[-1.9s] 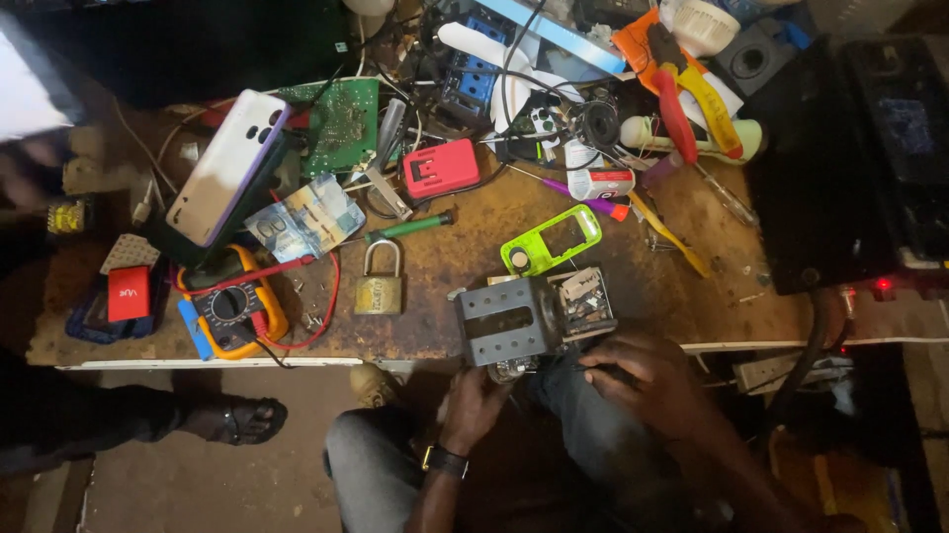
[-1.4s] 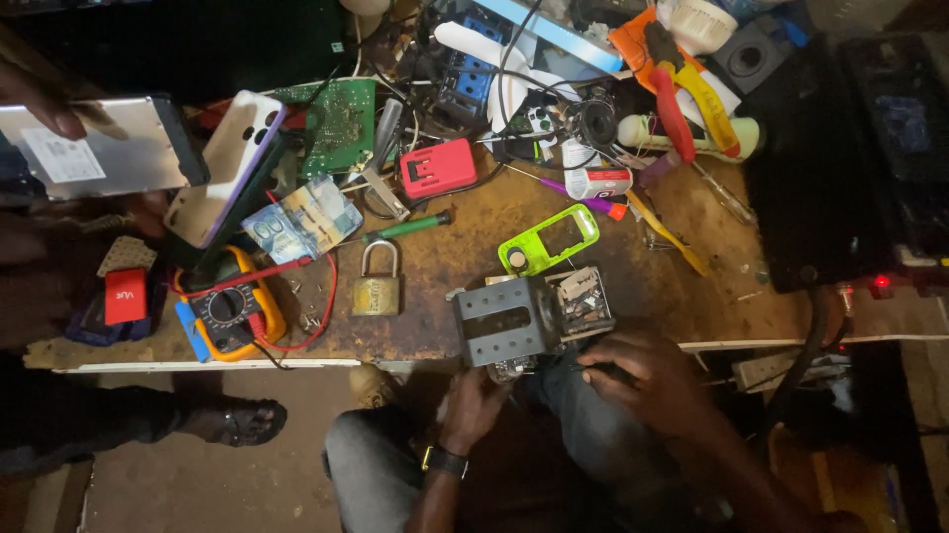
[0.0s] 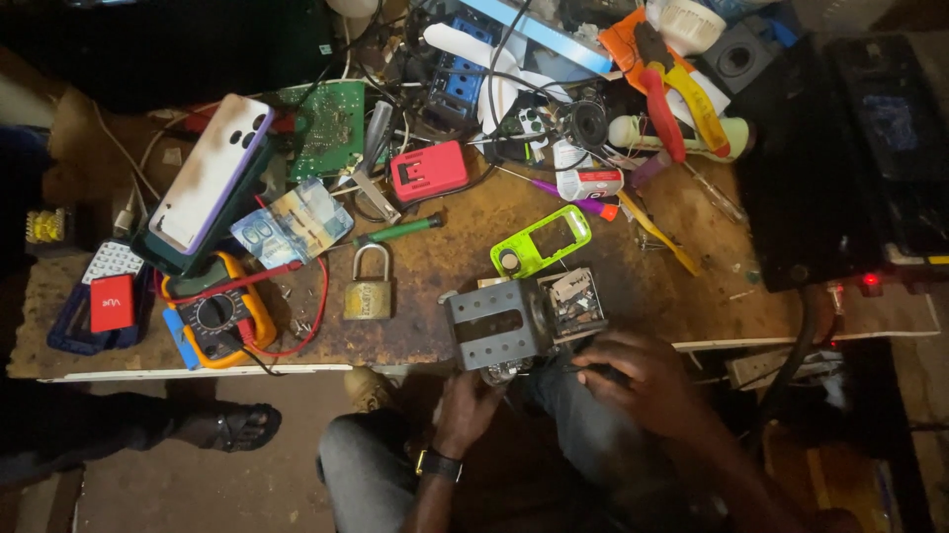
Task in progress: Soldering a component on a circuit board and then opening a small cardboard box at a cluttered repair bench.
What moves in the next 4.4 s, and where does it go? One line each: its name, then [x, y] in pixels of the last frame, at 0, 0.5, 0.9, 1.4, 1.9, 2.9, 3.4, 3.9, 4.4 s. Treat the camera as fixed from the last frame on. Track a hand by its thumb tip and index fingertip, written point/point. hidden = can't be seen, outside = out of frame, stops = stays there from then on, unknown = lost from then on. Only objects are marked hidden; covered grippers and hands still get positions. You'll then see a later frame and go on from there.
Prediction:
thin black tweezers: [593, 367] [591, 369] [591, 369] [591, 369] [591, 367] [594, 428] [584, 427] [554, 462] [544, 454]
right hand: [579, 374]/[575, 363] [577, 376]/[575, 363] [577, 375]/[573, 361] [576, 374]/[575, 361] [577, 375]/[575, 362] [622, 466]/[611, 462] [573, 436]/[576, 425] [530, 438]/[546, 442] [525, 425]/[535, 432]

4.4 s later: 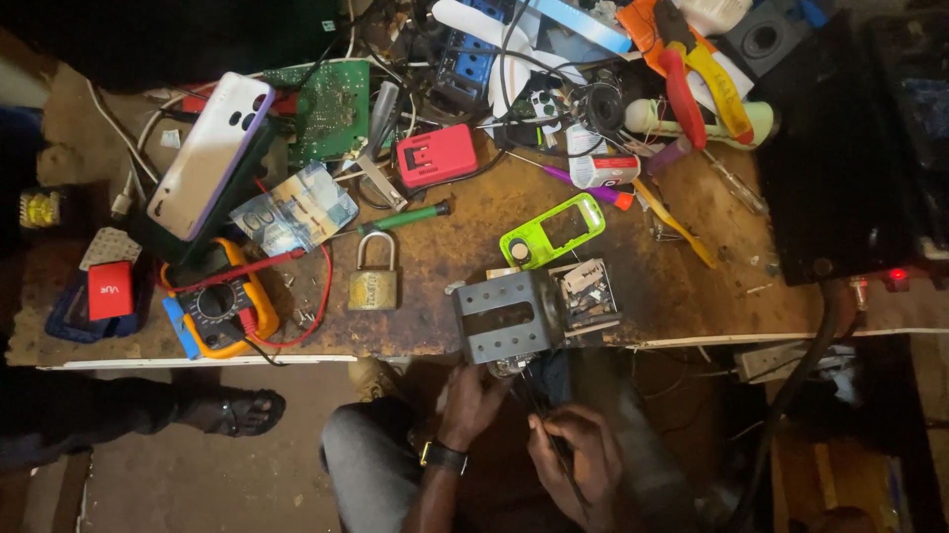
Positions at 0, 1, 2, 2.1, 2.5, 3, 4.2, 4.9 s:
thin black tweezers: [556, 449] [558, 448] [556, 448] [556, 448] [554, 448] [555, 448] [561, 422] [586, 419]
right hand: [536, 419]/[548, 426] [536, 419]/[550, 424] [534, 419]/[550, 426] [535, 418]/[549, 427] [531, 420]/[550, 426] [532, 419]/[549, 427] [545, 420]/[562, 411] [564, 414]/[572, 388]

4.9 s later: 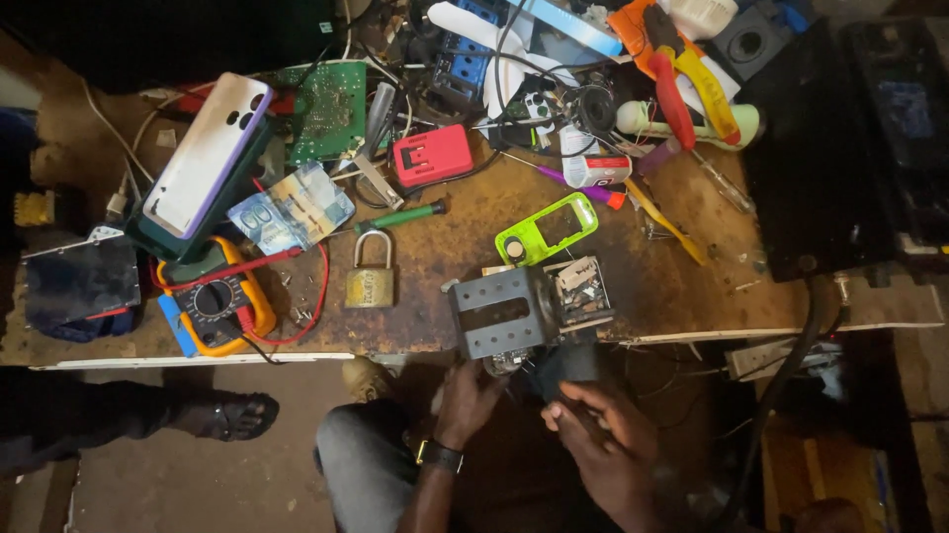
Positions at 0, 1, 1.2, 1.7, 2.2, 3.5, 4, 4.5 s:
thin black tweezers: [578, 415] [589, 408] [578, 414] [575, 416] [566, 436] [557, 441] stops
right hand: [558, 410]/[565, 384] [570, 404]/[571, 394] [553, 413]/[567, 395] [547, 408]/[559, 391] [535, 404]/[555, 398] [528, 411]/[548, 407] stops

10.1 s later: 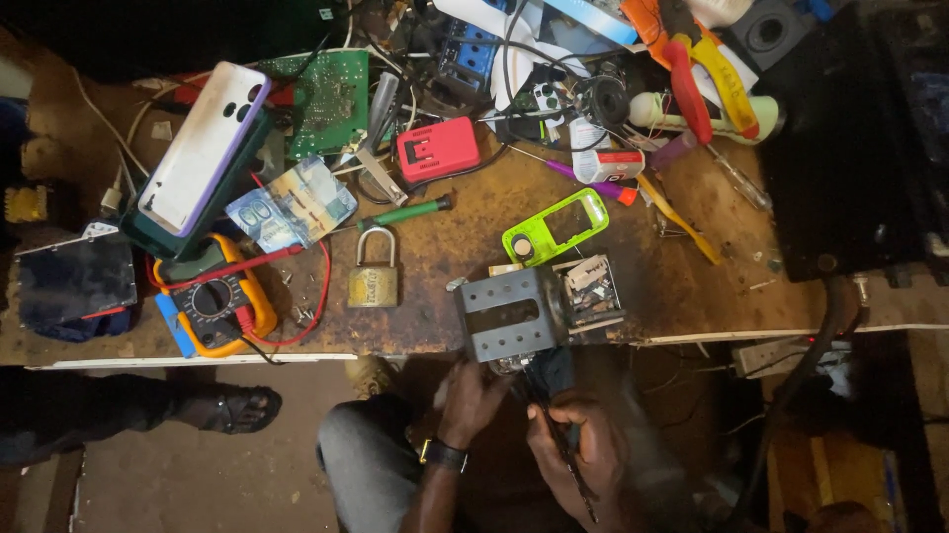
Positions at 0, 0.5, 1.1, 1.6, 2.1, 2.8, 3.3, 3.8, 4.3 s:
thin black tweezers: [560, 446] [561, 445] [560, 444] [561, 444] [569, 428] hidden hidden hidden hidden
black hot air gun with metal nozzle: hidden hidden hidden hidden hidden hidden [717, 396] outside outside
left hand: [518, 367]/[512, 355] [517, 368]/[508, 352] [518, 370]/[513, 360] [516, 370]/[513, 351] [518, 366]/[513, 355] [484, 431]/[477, 406] [763, 429]/[769, 368] outside [925, 446]/[906, 428]
right hand: [534, 414]/[556, 416] [535, 411]/[558, 419] [535, 417]/[558, 415] [536, 417]/[556, 417] [555, 413]/[573, 418] [932, 355]/[891, 360] outside outside outside

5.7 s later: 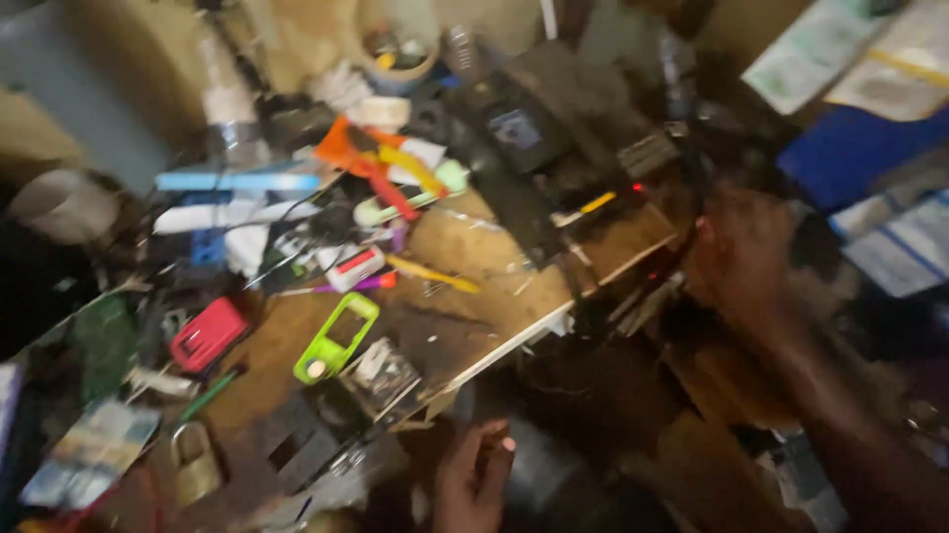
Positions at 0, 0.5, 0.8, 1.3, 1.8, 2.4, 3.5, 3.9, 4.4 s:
soldering iron: hidden hidden hidden [548, 373] [511, 447] [483, 469] [447, 490] stops
left hand: [506, 444]/[507, 427] [530, 439]/[531, 424] [607, 430]/[611, 412] [577, 376]/[586, 385] [545, 437]/[542, 434] [518, 468]/[516, 468] [478, 478]/[480, 483] stops
right hand: [706, 220]/[713, 213] [816, 292]/[813, 245] [789, 351]/[785, 351] [700, 368]/[699, 353] [732, 337]/[743, 306] [730, 337]/[724, 329] [444, 332]/[447, 335] [450, 330]/[447, 328] [435, 341]/[416, 328]

